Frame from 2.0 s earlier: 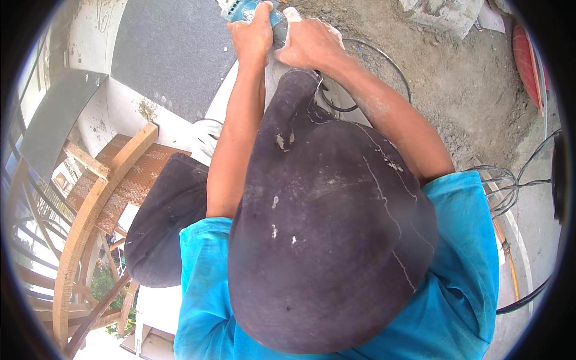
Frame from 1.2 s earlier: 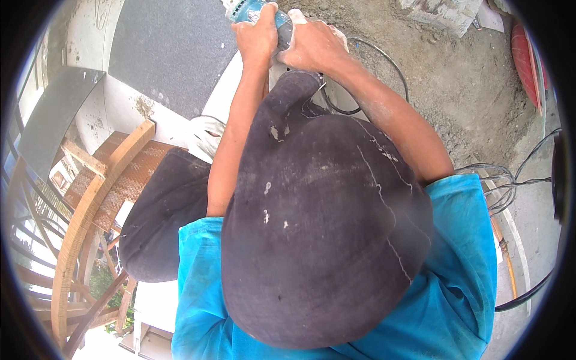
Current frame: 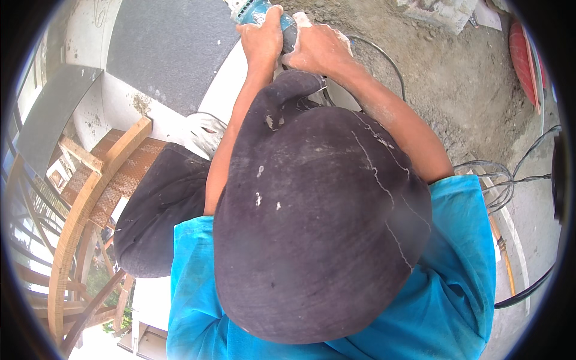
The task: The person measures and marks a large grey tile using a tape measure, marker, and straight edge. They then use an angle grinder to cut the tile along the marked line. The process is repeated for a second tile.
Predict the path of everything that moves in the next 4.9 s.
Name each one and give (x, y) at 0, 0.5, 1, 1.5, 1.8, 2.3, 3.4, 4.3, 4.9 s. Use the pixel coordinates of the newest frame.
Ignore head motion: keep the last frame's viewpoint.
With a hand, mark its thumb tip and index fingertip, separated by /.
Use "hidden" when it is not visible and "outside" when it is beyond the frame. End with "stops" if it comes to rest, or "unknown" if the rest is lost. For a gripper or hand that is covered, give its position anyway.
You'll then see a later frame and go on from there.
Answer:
teal angle grinder with yellow disc: (258, 13) (260, 15) (262, 15) outside outside (435, 5) (467, 72) stops
left hand: (275, 8)/(271, 21) (278, 11)/(261, 24) (282, 13)/(249, 30) (332, 46)/(294, 15) (335, 45)/(308, 14) (343, 64)/(340, 43) (147, 77)/(142, 90) (41, 156)/(47, 156) (24, 151)/(29, 148)
right hand: (298, 56)/(301, 29) (299, 59)/(304, 25) (296, 62)/(305, 31) (305, 17)/outside outside (404, 21)/(430, 20) (448, 61)/(465, 89) (439, 73)/(462, 81) (383, 34)/(404, 19)

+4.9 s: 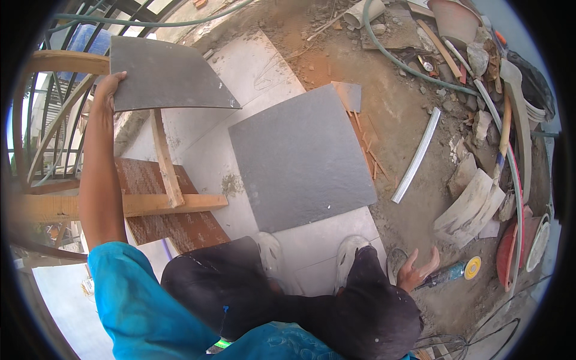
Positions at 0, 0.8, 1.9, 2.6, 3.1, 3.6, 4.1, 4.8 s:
large square grey tile: (167, 76) (342, 130) outside (339, 181) (303, 161) (302, 158) (300, 158) (300, 163)
left hand: (126, 71)/(128, 75) (231, 160)/(236, 154) (263, 137)/(274, 109) (278, 198)/(278, 206) (246, 187)/(240, 191) (243, 182)/(235, 186) (240, 182)/(232, 184) (237, 182)/(231, 185)
right hand: (418, 251)/(435, 246) (415, 179)/(411, 174) (480, 160)/(474, 137) (417, 188)/(416, 194) (360, 166)/(368, 167) (355, 162)/(365, 161) (354, 162)/(362, 159) (359, 160)/(359, 157)

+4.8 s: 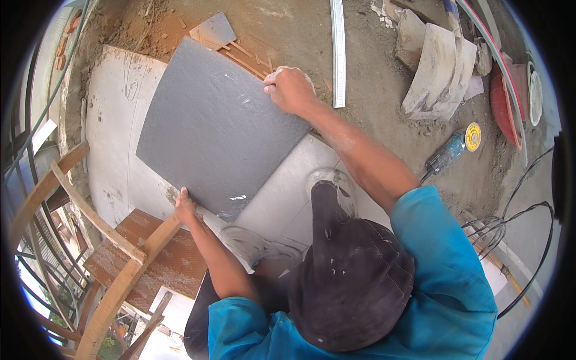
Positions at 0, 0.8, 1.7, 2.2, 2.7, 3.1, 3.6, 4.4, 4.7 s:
large square grey tile: (216, 130) (217, 129) (193, 158) stops
notched grey tile with brown back: (148, 261) (148, 261) (148, 261) (148, 261) (141, 227) (143, 249) (151, 295) (107, 221) (179, 185)
left hand: (183, 187)/(183, 191) (186, 189)/(184, 191) (197, 210)/(185, 193) (181, 281)/(184, 273) (210, 232)/(224, 222) (212, 248)/(226, 235) (158, 312)/(152, 293) (124, 286)/(133, 250) (147, 245)/(165, 220)
right hand: (268, 89)/(267, 84) (269, 87)/(267, 84) (284, 68)/(279, 57) (168, 265)/(150, 247) (161, 270)/(172, 259) (162, 284)/(165, 275) (178, 332)/(169, 313) unknown

